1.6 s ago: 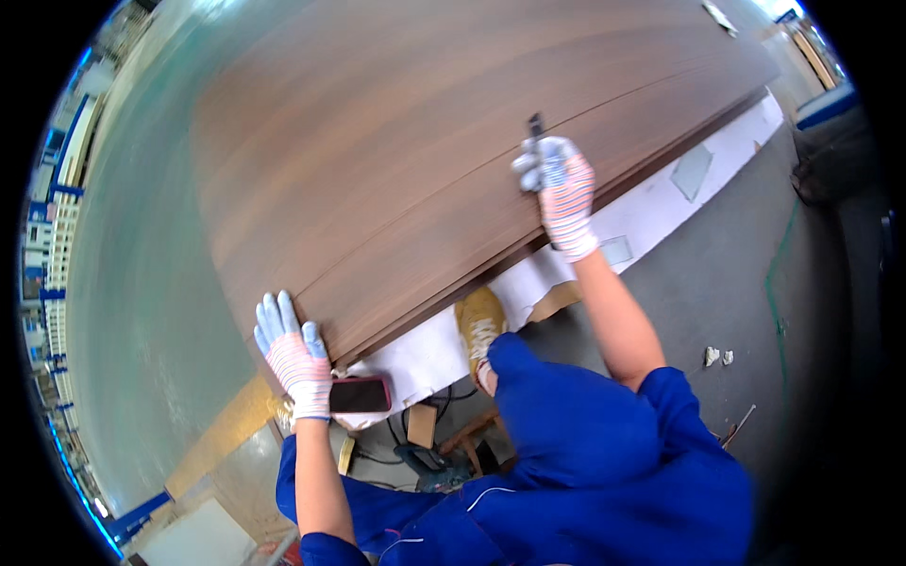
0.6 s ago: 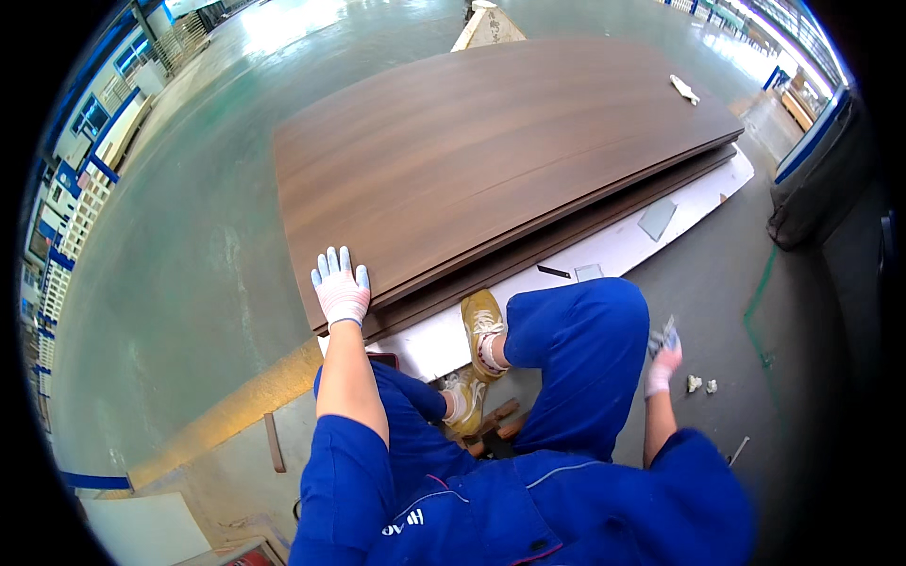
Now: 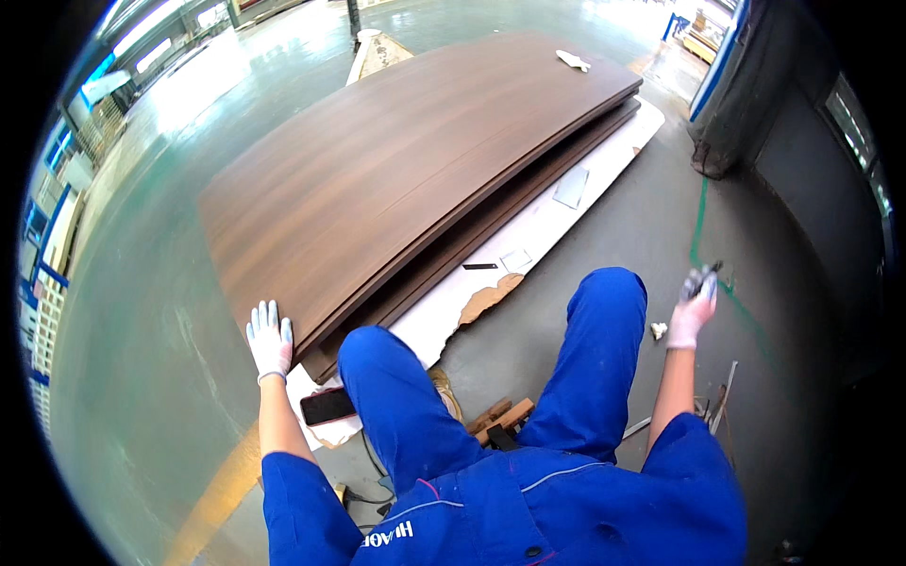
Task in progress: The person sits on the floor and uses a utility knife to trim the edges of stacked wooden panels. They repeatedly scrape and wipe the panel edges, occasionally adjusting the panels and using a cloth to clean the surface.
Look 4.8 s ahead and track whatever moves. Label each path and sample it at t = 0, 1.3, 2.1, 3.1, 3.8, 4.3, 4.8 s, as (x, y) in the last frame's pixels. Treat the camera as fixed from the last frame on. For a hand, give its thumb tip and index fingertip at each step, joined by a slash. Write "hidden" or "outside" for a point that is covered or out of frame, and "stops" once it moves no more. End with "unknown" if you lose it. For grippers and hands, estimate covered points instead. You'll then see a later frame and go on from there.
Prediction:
dark utility knife blade: (705, 277) (617, 169) (651, 147) (655, 129) (659, 122) (648, 118) (635, 119)
left hand: (288, 322)/(274, 302) (369, 241)/(351, 226) (452, 186)/(423, 189) (477, 175)/(462, 155) (564, 159)/(559, 142) (471, 176)/(452, 162) (525, 142)/(508, 127)
right hand: (714, 275)/(705, 268) (619, 165)/(613, 168) (660, 142)/(650, 143) (657, 125)/(651, 129) (662, 119)/(656, 121) (650, 117)/(645, 117) (637, 119)/(632, 121)

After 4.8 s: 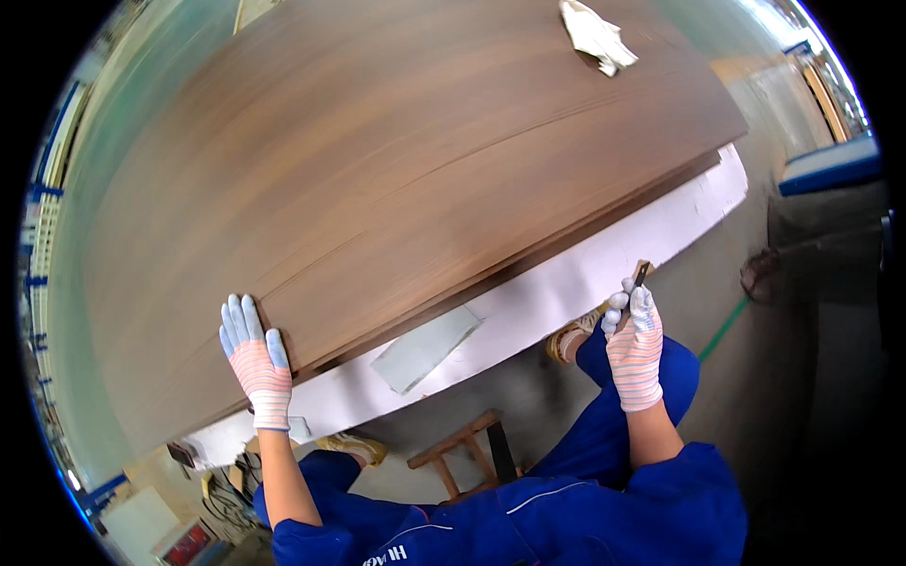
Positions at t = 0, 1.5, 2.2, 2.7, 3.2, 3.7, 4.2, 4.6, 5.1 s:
dark utility knife blade: (638, 284) (687, 102) (598, 140) (734, 95) (780, 106) (751, 93) (739, 141) (731, 130) (729, 127)
left hand: (272, 332)/(246, 298) (472, 221)/(435, 184) (514, 208)/(483, 171) (556, 182)/(537, 142) (737, 144)/(727, 131) (690, 202)/(685, 170) (604, 319)/(588, 316) (600, 325)/(586, 326) (602, 325)/(588, 328)
right hand: (642, 289)/(630, 281) (687, 101)/(677, 99) (612, 152)/(593, 140) (738, 102)/(731, 100) (782, 105)/(772, 98) (754, 93)/(747, 89) (741, 137)/(738, 133) (732, 131)/(731, 125) (728, 127)/(728, 124)

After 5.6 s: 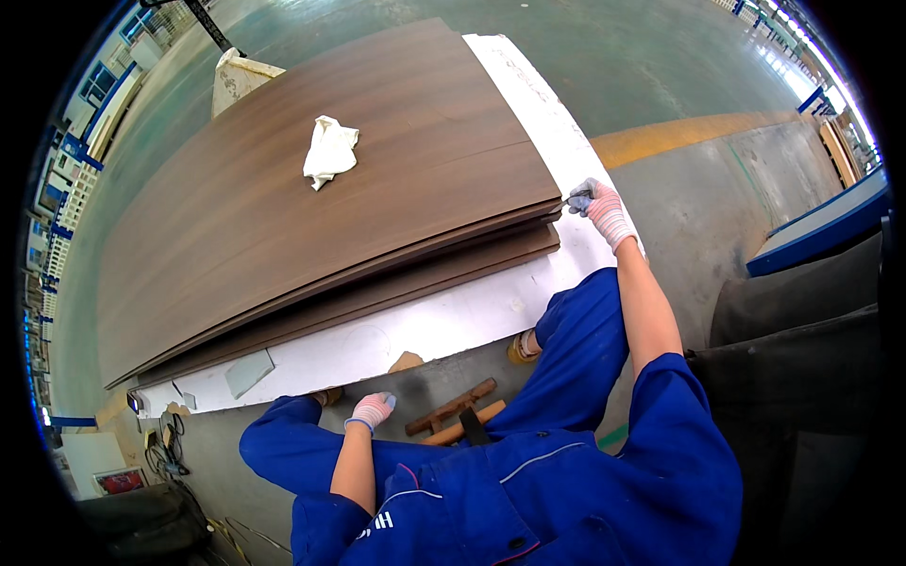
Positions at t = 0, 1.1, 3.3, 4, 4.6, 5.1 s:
dark utility knife blade: (572, 200) (561, 205) (523, 219) (503, 221) (459, 235) (424, 249)
left hand: (393, 398)/(390, 398) (398, 397)/(394, 398) (405, 392)/(401, 393) (407, 388)/(402, 391) (408, 388)/(400, 393) (410, 388)/(407, 388)
right hand: (571, 199)/(574, 196) (564, 203)/(568, 199) (530, 206)/(527, 207) (508, 209)/(507, 210) (469, 229)/(462, 227) (434, 237)/(430, 233)

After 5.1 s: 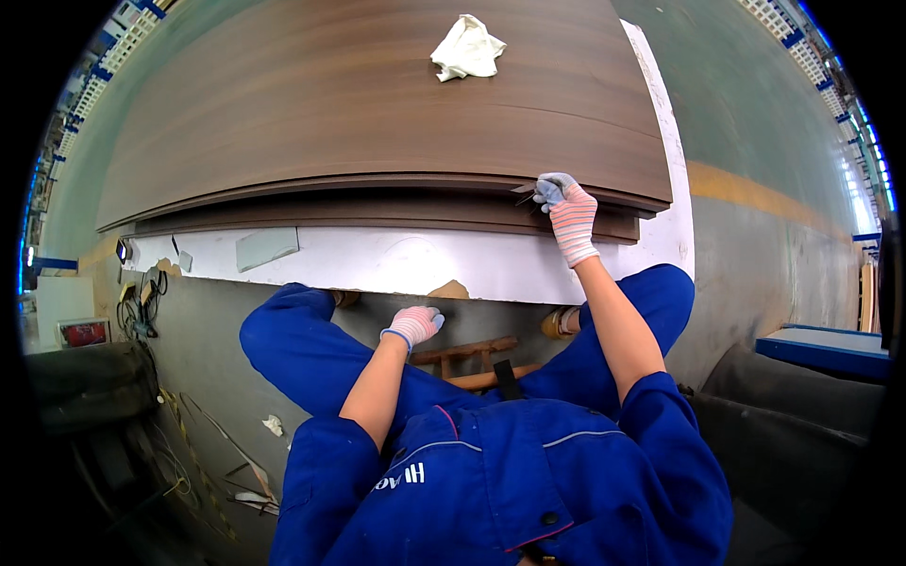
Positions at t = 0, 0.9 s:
dark utility knife blade: (529, 188) (430, 182)
left hand: (440, 318)/(433, 317) (457, 312)/(449, 309)
right hand: (545, 182)/(542, 175) (441, 172)/(438, 170)

